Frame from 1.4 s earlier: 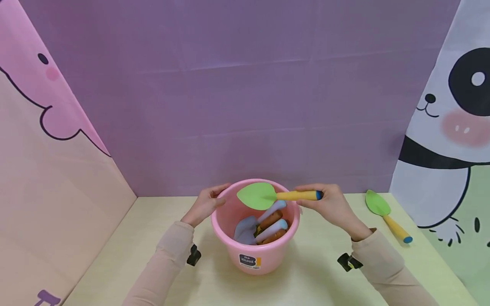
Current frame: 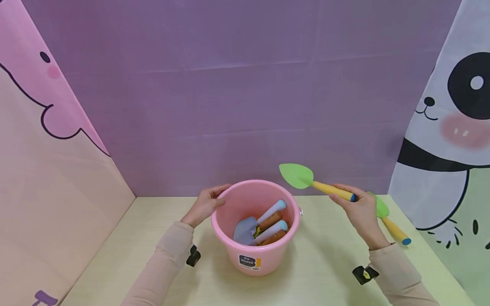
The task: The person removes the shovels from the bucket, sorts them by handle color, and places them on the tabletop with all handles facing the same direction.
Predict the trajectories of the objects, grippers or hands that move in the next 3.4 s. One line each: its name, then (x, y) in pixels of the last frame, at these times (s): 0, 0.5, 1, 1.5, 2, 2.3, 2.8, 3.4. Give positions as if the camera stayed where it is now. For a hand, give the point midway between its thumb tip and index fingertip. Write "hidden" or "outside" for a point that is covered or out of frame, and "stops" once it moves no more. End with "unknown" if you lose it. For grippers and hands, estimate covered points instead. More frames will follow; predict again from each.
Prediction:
green toy shovel with yellow handle: (317, 184) (329, 186) (338, 195) (349, 201) (355, 206) (357, 208) (362, 214) (363, 216)
right hand: (323, 188) (334, 191) (340, 199) (350, 205) (354, 210) (357, 213) (360, 219) (363, 220)

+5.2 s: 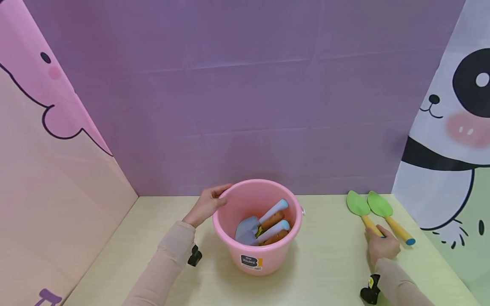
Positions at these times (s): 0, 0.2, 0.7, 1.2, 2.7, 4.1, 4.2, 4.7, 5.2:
right hand: (364, 224) (363, 224) (363, 224) (363, 224) (370, 197) (304, 203) (299, 203) (279, 201) (271, 201)

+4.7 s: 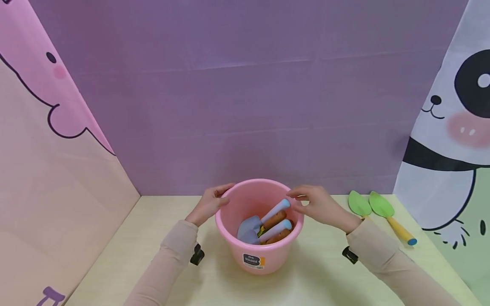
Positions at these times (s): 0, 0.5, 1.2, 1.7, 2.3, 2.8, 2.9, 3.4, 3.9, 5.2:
light blue toy shovel: (263, 221) (263, 221) (263, 220) (262, 219) (259, 220) (256, 220) (256, 221) (255, 221) (255, 222) (266, 210)
right hand: (281, 200) (274, 200) (269, 205) (269, 202) (265, 199) (259, 199) (258, 202) (253, 217) (252, 219) (262, 208)

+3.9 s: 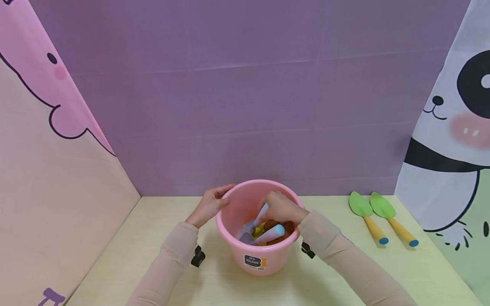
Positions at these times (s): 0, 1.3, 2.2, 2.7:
light blue toy shovel: (256, 223) (266, 211) (279, 201) (290, 189)
right hand: (252, 220) (262, 209) (282, 196) (294, 186)

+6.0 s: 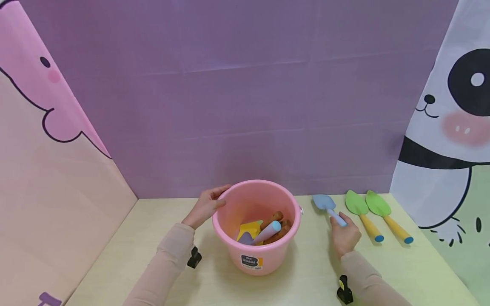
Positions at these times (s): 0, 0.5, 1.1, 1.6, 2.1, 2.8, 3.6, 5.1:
right hand: (327, 213) (326, 214) (326, 215) (326, 218) stops

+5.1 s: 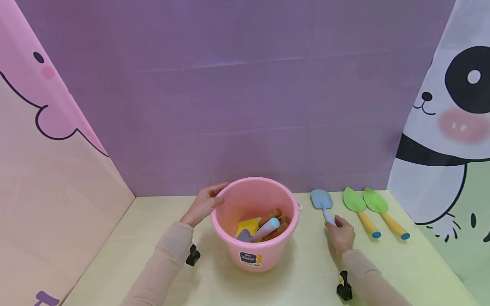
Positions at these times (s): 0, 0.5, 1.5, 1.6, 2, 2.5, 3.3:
right hand: (323, 218) (325, 209) (311, 200) (309, 199) (300, 195) (279, 210) (258, 227)

